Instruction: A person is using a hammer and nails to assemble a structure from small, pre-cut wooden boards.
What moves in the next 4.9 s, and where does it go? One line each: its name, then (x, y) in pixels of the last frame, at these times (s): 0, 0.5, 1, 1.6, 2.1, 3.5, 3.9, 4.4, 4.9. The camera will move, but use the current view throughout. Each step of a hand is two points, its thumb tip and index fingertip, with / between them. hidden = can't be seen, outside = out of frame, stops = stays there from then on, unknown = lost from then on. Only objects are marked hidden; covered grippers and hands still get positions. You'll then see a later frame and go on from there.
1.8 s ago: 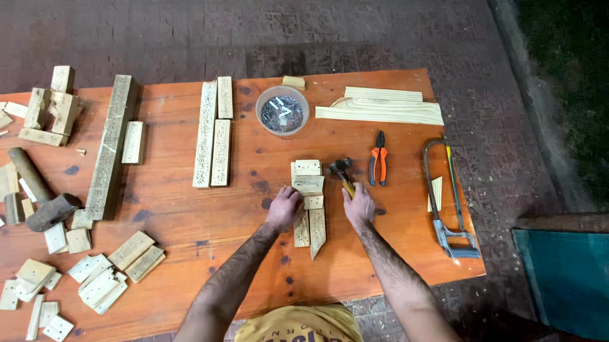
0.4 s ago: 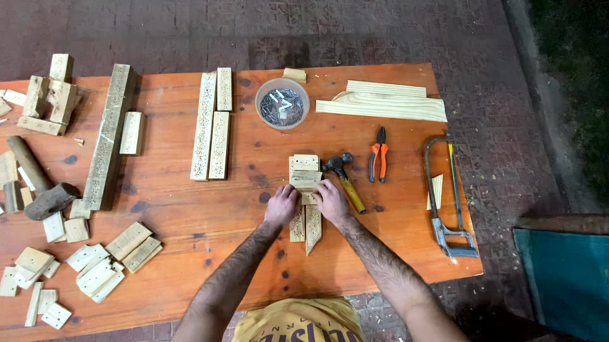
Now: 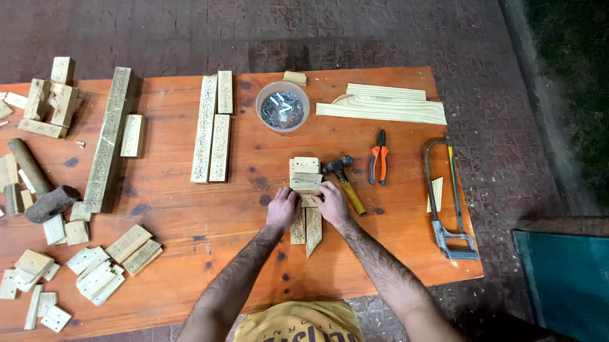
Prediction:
small dark weathered board: (142, 256) (142, 256) (142, 256) (142, 256) (142, 256) (138, 258) (167, 231) (240, 199) (299, 206)
left hand: (299, 200)/(296, 199) (303, 214)/(294, 196) (299, 207)/(287, 187) (296, 204)/(287, 183) (281, 207)/(271, 192) (139, 278)/(123, 273) (166, 246)/(148, 241) (247, 225)/(221, 198) (286, 210)/(282, 205)
right hand: (313, 198)/(316, 196) (312, 213)/(322, 191) (309, 208)/(318, 186) (308, 207)/(317, 182) (296, 204)/(298, 189) (162, 259)/(160, 240) (170, 241)/(172, 212) (242, 212)/(241, 194) (304, 216)/(306, 194)

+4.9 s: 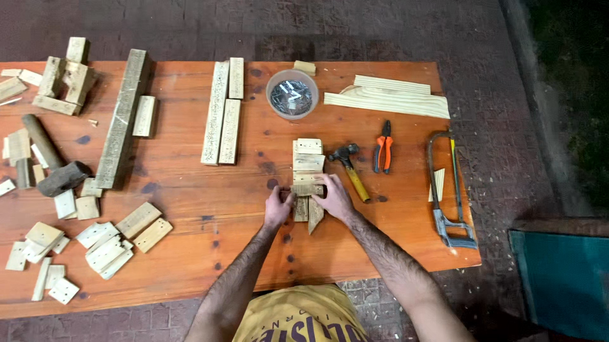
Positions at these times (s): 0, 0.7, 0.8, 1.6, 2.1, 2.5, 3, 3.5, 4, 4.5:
left hand: (294, 194)/(290, 189) (294, 195)/(288, 188) (295, 194)/(289, 187) (290, 183)/(287, 181) (287, 184)/(286, 181) (274, 182)/(274, 179) (278, 158)/(277, 155) (279, 110)/(279, 108) (286, 105)/(285, 107) (282, 101)/(284, 104)
right hand: (312, 198)/(315, 176) (316, 199)/(322, 180) (317, 199)/(322, 182) (310, 198)/(325, 176) (309, 196)/(324, 171) (311, 185)/(319, 172) (318, 158)/(319, 154) (309, 113)/(309, 111) (289, 110)/(291, 107) (288, 109)/(293, 106)

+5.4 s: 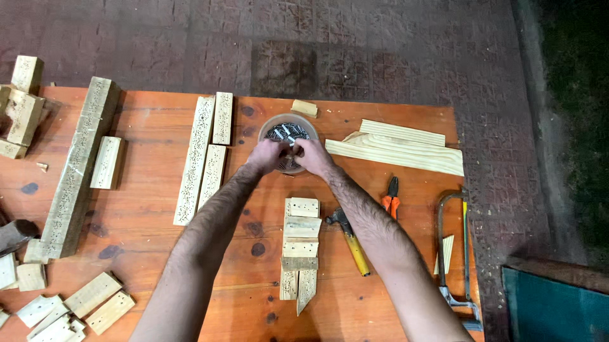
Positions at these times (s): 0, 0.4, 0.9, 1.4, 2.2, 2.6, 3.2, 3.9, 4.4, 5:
left hand: (285, 157)/(286, 154) (288, 153)/(290, 150) (294, 172)/(299, 163) (283, 209)/(285, 207) (272, 256)/(271, 250) (271, 261)/(271, 258) (308, 274)/(309, 269) (309, 264)/(307, 259) (310, 267)/(308, 261) (310, 272)/(311, 269)
right hand: (295, 157)/(292, 153) (297, 155)/(292, 150) (298, 173)/(297, 161) (307, 211)/(307, 213) (317, 263)/(317, 257) (320, 274)/(320, 265) (316, 268)/(314, 265) (313, 272)/(312, 269) (317, 273)/(315, 275) (318, 274)/(316, 272)

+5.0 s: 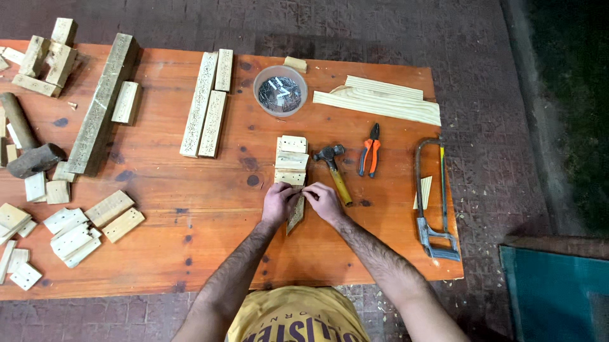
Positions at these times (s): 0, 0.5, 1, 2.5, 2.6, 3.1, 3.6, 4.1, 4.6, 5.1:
yellow-handled hammer: (335, 174) (335, 174) (335, 174) (340, 169) (343, 168) (339, 188) (331, 189) (325, 194) (317, 197) (313, 198)
left hand: (298, 195)/(299, 191) (299, 194)/(299, 192) (299, 195)/(299, 192) (302, 214)/(297, 191) (307, 217)/(292, 190) (301, 219)/(291, 187) (298, 218)/(290, 186) stops
right hand: (304, 192)/(302, 190) (302, 189)/(302, 187) (301, 186)/(303, 186) (337, 177)/(348, 175) (338, 172)/(350, 173) (331, 193)/(333, 207) (323, 195)/(332, 198) (320, 199)/(326, 196) (313, 200)/(322, 199) (307, 204)/(320, 198)

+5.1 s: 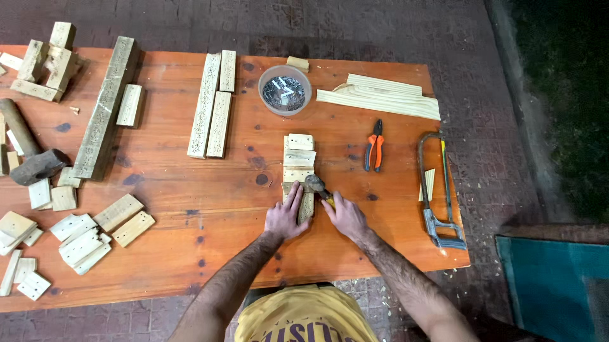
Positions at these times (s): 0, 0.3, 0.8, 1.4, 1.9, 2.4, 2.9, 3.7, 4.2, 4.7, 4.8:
yellow-handled hammer: (327, 198) (329, 199) (328, 197) (338, 189) (339, 187) (341, 187) (340, 190) (339, 193) (331, 197) (320, 192) (318, 192)
left hand: (310, 221)/(301, 186) (308, 221)/(301, 186) (309, 221)/(301, 187) (291, 201)/(292, 180) (271, 185)/(267, 184) (279, 186)/(281, 183) (290, 190)/(291, 188) (292, 189)/(293, 189) (291, 189)/(292, 187) (293, 197)/(286, 180) (293, 199)/(288, 182)
right hand: (323, 203)/(334, 197) (325, 205)/(336, 197) (323, 203)/(334, 198) (333, 194)/(336, 198) (334, 192)/(337, 199) (337, 193)/(340, 199) (336, 194)/(339, 199) (335, 198)/(337, 200) (326, 203)/(333, 204) (316, 195)/(323, 200) (315, 196)/(321, 202)

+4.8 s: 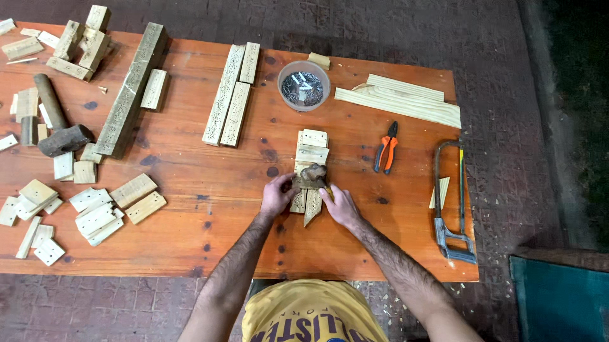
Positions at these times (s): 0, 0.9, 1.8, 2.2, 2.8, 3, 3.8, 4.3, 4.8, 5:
yellow-handled hammer: (324, 187) (315, 191) (315, 192) (320, 188) (314, 190) (323, 187) (360, 186) stops
right hand: (321, 190)/(327, 197) (310, 196)/(319, 190) (311, 196)/(320, 189) (315, 193)/(324, 186) (309, 194)/(318, 189) (317, 194)/(324, 192) (355, 190)/(363, 181) (330, 189)/(329, 182) (321, 182)/(321, 179) (317, 180)/(317, 178)

